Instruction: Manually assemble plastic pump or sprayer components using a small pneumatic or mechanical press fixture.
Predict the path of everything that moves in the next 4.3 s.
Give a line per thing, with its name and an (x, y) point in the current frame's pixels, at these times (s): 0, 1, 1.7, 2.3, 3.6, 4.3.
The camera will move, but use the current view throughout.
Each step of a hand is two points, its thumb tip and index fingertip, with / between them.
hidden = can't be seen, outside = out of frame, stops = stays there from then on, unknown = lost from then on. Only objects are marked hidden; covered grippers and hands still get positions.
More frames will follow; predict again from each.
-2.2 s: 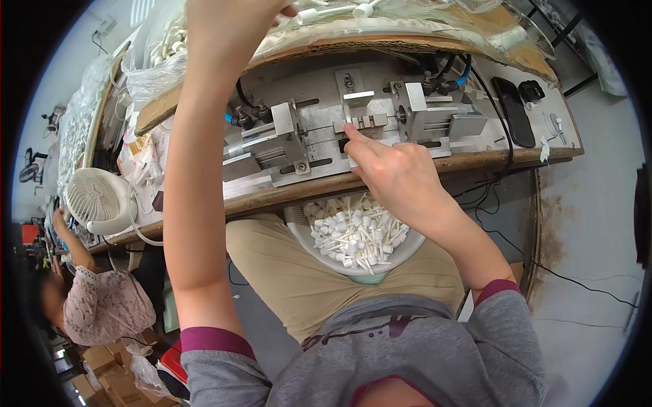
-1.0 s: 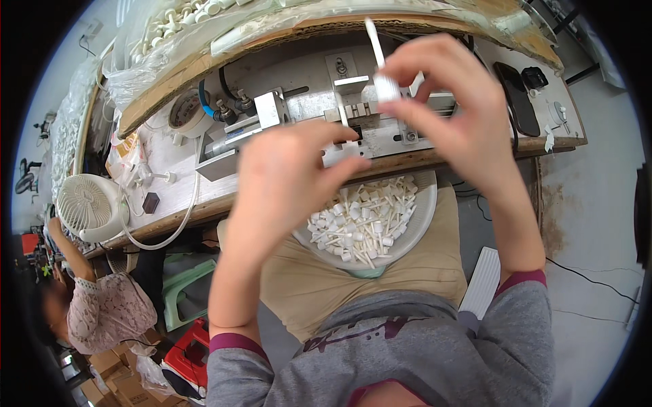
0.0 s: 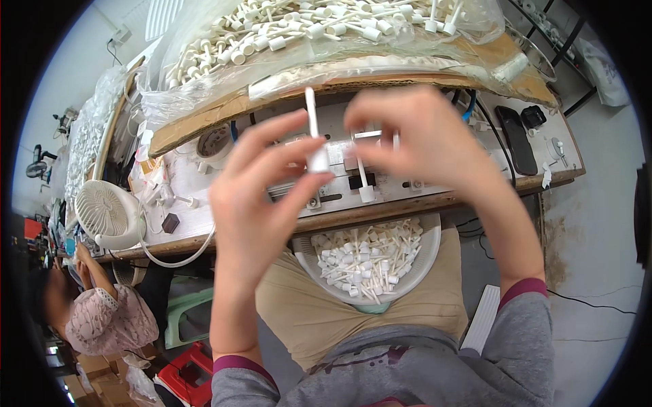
white plastic pump stem: (316, 137) (362, 159) (366, 192) hidden hidden hidden
white plastic pump stem: hidden (398, 39) (375, 186) (362, 178) hidden hidden
white plastic pump stem: hidden hidden hidden hidden (361, 159) (357, 233)
left hand: (317, 176)/(318, 139) (367, 205)/(367, 187) (361, 30)/(356, 19) (382, 43)/(367, 31) (368, 206)/(366, 187) (337, 33)/(333, 20)
right hand: (354, 156)/(359, 131) (389, 48)/(393, 35) (391, 215)/(389, 200) (368, 209)/(371, 189) (362, 46)/(374, 33) (386, 214)/(381, 200)

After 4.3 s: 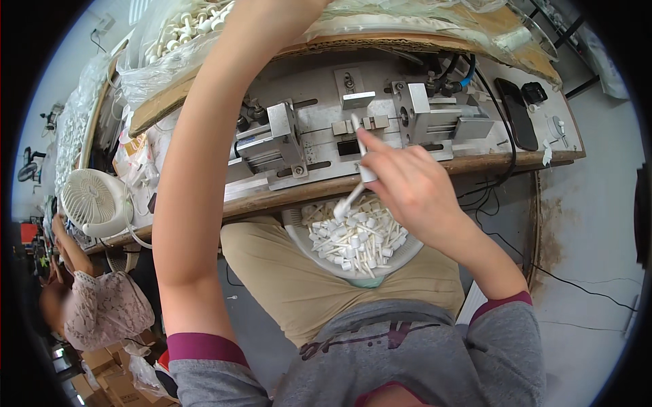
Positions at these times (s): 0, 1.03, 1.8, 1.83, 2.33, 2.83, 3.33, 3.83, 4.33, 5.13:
white plastic pump stem: hidden (356, 126) (351, 124) (350, 124) (356, 144) hidden hidden hidden hidden hidden
white plastic pump stem: hidden hidden outside outside (413, 72) (354, 148) (353, 145) hidden hidden hidden
white plastic pump stem: hidden hidden hidden hidden hidden (345, 26) (335, 142) (351, 126) (359, 151) hidden
white plastic pump stem: hidden hidden hidden hidden hidden hidden hidden (320, 4) (381, 145) (349, 121)
left hand: outside (353, 171)/(351, 151) (359, 175)/(358, 155) (359, 175)/(358, 155) (355, 139)/(355, 101) (355, 38)/(345, 13) (337, 176)/(342, 146) (354, 174)/(356, 156) (286, 51)/(293, 23) (259, 42)/(259, 21)
right hand: (380, 182)/(375, 166) (260, 4)/outside outside outside (406, 102)/(411, 70) (367, 174)/(363, 154) (341, 71)/(342, 47) (321, 11)/(329, 3) (384, 176)/(389, 153) (350, 158)/(352, 133)

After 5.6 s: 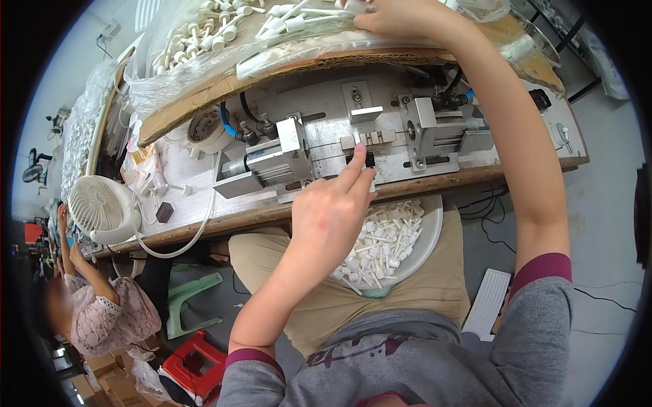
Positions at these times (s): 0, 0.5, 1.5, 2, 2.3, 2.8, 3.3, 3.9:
white plastic pump stem: hidden hidden (431, 132) (384, 166) (356, 143) (364, 168) hidden hidden
white plastic pump stem: hidden hidden (461, 171) (423, 195) (449, 170) (445, 153) (366, 146) (360, 136)
left hand: (367, 193)/(368, 173) (372, 184)/(368, 160) (365, 186)/(368, 167) (389, 205)/(388, 180) (364, 191)/(364, 174) (377, 186)/(373, 153) (294, 33)/(278, 28) (307, 98)/(313, 63)
right hand: (357, 17)/(350, 3) outside (434, 158)/(425, 138) (394, 194)/(393, 182) (444, 166)/(428, 159) (443, 181)/(447, 139) (382, 188)/(374, 169) (369, 182)/(366, 171)

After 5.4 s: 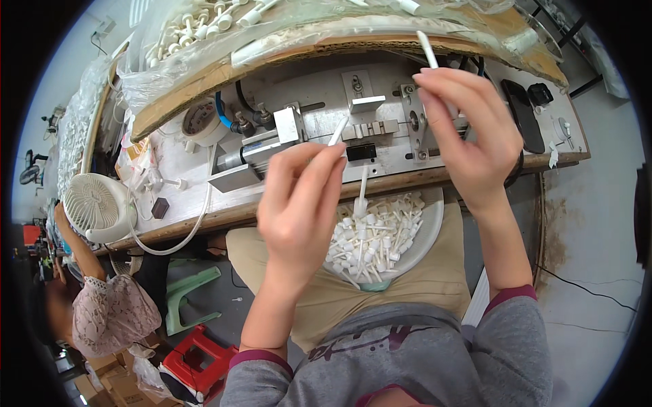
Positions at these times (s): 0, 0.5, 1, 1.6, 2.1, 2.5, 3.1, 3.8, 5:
white plastic pump stem: (336, 137) (357, 135) (357, 127) hidden hidden hidden hidden hidden hidden
white plastic pump stem: (434, 66) (443, 94) (417, 131) (359, 148) (364, 147) (377, 152) (352, 155) hidden hidden
white plastic pump stem: hidden hidden hidden hidden hidden (342, 2) (386, 207) (358, 197) (356, 130)
white plastic pump stem: hidden hidden hidden hidden hidden hidden (403, 194) (566, 163) hidden
left hand: (340, 165)/(338, 145) (365, 186)/(367, 162) (370, 186)/(368, 157) (281, 17)/(272, 5) outside/(287, 2) (326, 35)/(316, 45) (361, 212)/(365, 190) (352, 233)/(346, 188) (363, 181)/(361, 161)
right hand: (423, 96)/(421, 76) (437, 127)/(441, 78) (416, 164)/(421, 135) (376, 185)/(374, 167) (376, 170)/(375, 154) (382, 168)/(376, 138) (399, 225)/(397, 156) (564, 155)/(565, 150) (559, 118)/(568, 107)

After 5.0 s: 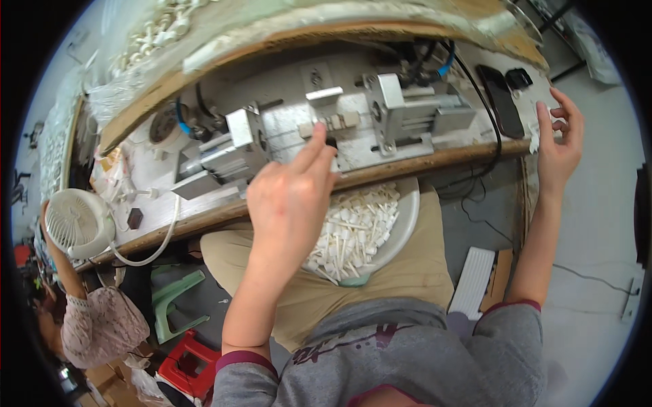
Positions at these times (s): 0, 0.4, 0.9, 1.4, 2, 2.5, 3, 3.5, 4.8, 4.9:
white plastic pump stem: (319, 124) (322, 124) (341, 173) hidden hidden hidden hidden hidden hidden hidden
white plastic pump stem: hidden hidden (262, 1) (275, 7) (330, 30) (337, 147) (315, 128) (314, 153) hidden hidden
white plastic pump stem: hidden hidden hidden (278, 4) (340, 9) (328, 144) (253, 185) (270, 180) (321, 163) hidden
white plastic pump stem: hidden hidden hidden (278, 8) (336, 14) (325, 165) (219, 206) (232, 195) (304, 161) (312, 132)
left hand: (329, 177)/(325, 156) (333, 176)/(330, 155) (350, 202)/(344, 169) (273, 10)/outside (303, 8)/(325, 15) (329, 163)/(334, 159) (242, 179)/(273, 173) (257, 174)/(281, 154) (317, 188)/(307, 163) (326, 183)/(321, 162)
right hand: (540, 102)/(549, 91) outside (270, 6)/outside (324, 5)/(340, 1) (308, 102)/(321, 54) (350, 193)/(345, 170) (339, 175)/(329, 157) (331, 202)/(312, 171) outside outside

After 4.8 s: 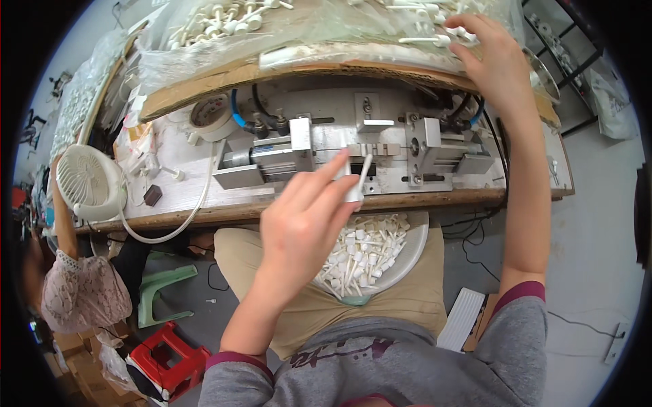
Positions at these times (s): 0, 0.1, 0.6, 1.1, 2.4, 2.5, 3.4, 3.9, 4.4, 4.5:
white plastic pump stem: (346, 178) (355, 155) (356, 148) (355, 131) (366, 144) (365, 144) (332, 225) (331, 228) (346, 251) hidden
white plastic pump stem: (430, 41) (432, 41) (408, 36) (416, 44) (429, 99) (426, 97) (361, 169) (360, 168) (347, 177) (347, 177)
left hand: (351, 204)/(350, 180) (358, 202)/(358, 182) (360, 202)/(363, 181) (360, 183)/(361, 167) (366, 196)/(366, 179) (366, 196)/(365, 179) (333, 253)/(329, 229) (334, 255)/(332, 236) (350, 265)/(352, 254) (345, 260)/(344, 243)
right hand: (448, 42)/(449, 28) (441, 42)/(441, 32) (417, 42)/(424, 41) (435, 45)/(432, 41) (438, 110)/(434, 82) (436, 119)/(431, 88) (364, 195)/(366, 177) (364, 196)/(365, 174) (318, 98)/(324, 77) (275, 24)/(278, 15)

